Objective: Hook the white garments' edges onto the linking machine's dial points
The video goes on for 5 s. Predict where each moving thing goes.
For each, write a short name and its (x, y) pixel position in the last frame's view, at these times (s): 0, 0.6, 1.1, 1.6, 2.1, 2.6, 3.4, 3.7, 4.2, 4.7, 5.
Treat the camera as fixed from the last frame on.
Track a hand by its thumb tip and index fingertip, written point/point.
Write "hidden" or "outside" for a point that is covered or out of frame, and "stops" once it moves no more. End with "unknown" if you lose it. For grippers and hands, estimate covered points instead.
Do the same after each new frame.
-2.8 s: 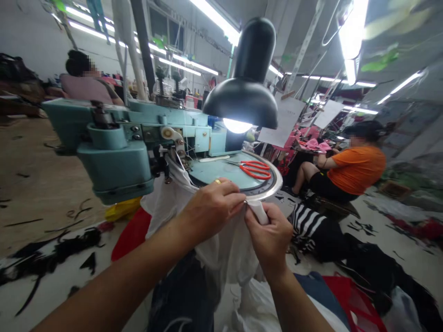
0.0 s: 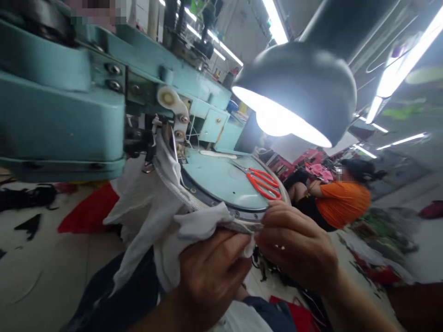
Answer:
white knit garment: (181, 251) (178, 247) (175, 245) (172, 243) (172, 240) (169, 239) (175, 236) (172, 234) (172, 237) (219, 281) (220, 292)
left hand: (243, 247)/(250, 241) (242, 246)/(248, 242) (240, 244)/(244, 240) (233, 242)/(241, 239) (231, 240)/(236, 240) (231, 239)/(232, 239) (227, 237)/(231, 236) (227, 240)/(232, 238) (227, 236)/(230, 235) (221, 232)/(226, 213) (227, 241)/(229, 237)
right hand: (262, 242)/(259, 248) (260, 240)/(258, 248) (258, 234)/(257, 243) (257, 235)/(255, 239) (255, 235)/(254, 238) (254, 235)/(252, 241) (249, 235)/(250, 241) (248, 237)/(248, 239) stops

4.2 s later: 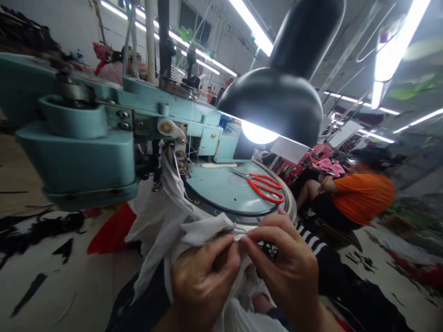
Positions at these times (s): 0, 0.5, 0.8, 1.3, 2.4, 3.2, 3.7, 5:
white knit garment: (181, 245) (226, 282) (227, 293) (226, 293) (226, 290) (227, 293) (233, 284) (233, 281)
left hand: (231, 241)/(234, 240) (224, 237)/(227, 220) (231, 246)/(233, 242) (228, 241)/(230, 239) (231, 242)/(236, 237) (226, 234)/(237, 234) (225, 235)/(239, 235) (230, 230)/(239, 234)
right hand: (251, 237)/(248, 243) (250, 237)/(249, 244) (249, 237)/(248, 242) (245, 235)/(246, 240) (247, 238)/(241, 237) (248, 239)/(245, 239) stops

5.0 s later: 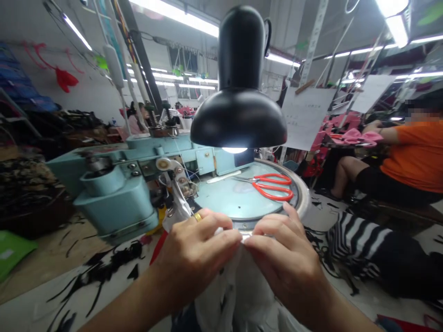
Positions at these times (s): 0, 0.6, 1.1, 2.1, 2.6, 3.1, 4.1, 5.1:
white knit garment: (239, 288) (242, 291) (241, 295) (241, 300) (245, 297) (251, 301) (247, 289) (248, 294)
left hand: (232, 240)/(241, 243) (227, 245)/(240, 247) (233, 245)/(241, 242) (240, 247)/(247, 243) (237, 248)/(246, 243) (249, 242)/(253, 242) stops
right hand: (255, 241)/(246, 247) (258, 241)/(249, 248) (255, 241)/(251, 246) (260, 244)/(256, 242) (264, 243)/(260, 247) (274, 255)/(272, 253) (264, 247)/(261, 248) (264, 244)/(261, 245)

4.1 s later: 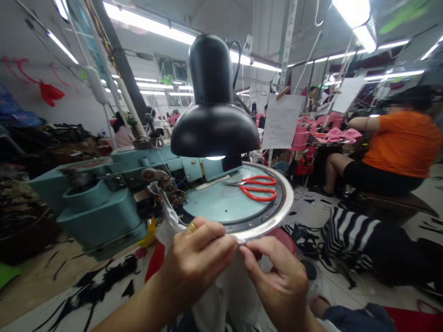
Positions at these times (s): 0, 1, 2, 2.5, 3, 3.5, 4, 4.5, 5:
white knit garment: (231, 290) (233, 296) (224, 302) (215, 308) (203, 301) (199, 293) (205, 290) (206, 295) (206, 305)
left hand: (229, 244)/(236, 244) (231, 244)/(237, 242) (233, 229)/(236, 236) (209, 251)/(202, 246) (201, 255)/(200, 250) (199, 251)/(202, 251) (208, 271)/(213, 265) (216, 251)/(219, 254) (209, 255)/(212, 256)
right hand: (248, 248)/(244, 250) (248, 246)/(246, 247) (238, 241)/(240, 252) (230, 266)/(223, 259) (217, 252)/(213, 260) (220, 255)/(213, 263) (219, 271)/(218, 261) (220, 257)/(216, 256) (222, 257)/(219, 255)

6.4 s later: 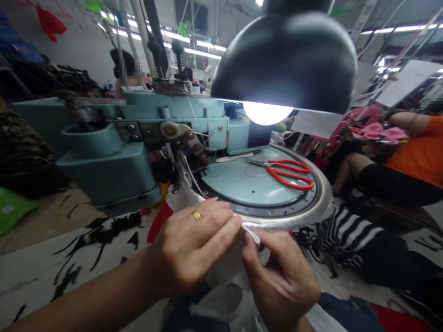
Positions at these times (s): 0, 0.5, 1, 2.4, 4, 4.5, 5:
white knit garment: (225, 272) (227, 267) (228, 268) (218, 255) (169, 208) stops
left hand: (228, 239)/(240, 226) (239, 231)/(248, 226) (244, 236)/(253, 229) (251, 215)/(253, 217) (348, 315)/(337, 276) outside outside
right hand: (250, 239)/(249, 237) (255, 238)/(255, 239) (259, 234)/(258, 235) (264, 260)/(264, 251) unknown

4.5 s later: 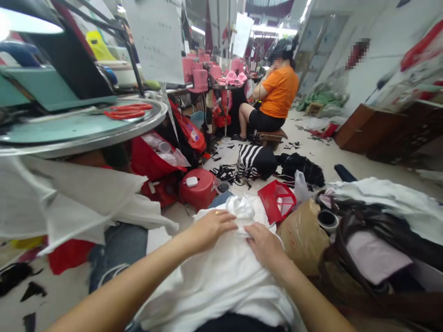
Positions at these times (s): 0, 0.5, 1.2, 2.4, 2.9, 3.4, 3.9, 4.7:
white knit garment: (225, 254) (187, 218) (32, 204) (6, 207) (7, 208) (6, 207) (18, 206) (19, 205)
left hand: (221, 228)/(230, 232) (181, 218)/(178, 214) outside (11, 169)/outside (18, 170)/(7, 156) (15, 165)/(14, 158) (25, 165)/(29, 158) (22, 163)/(29, 155)

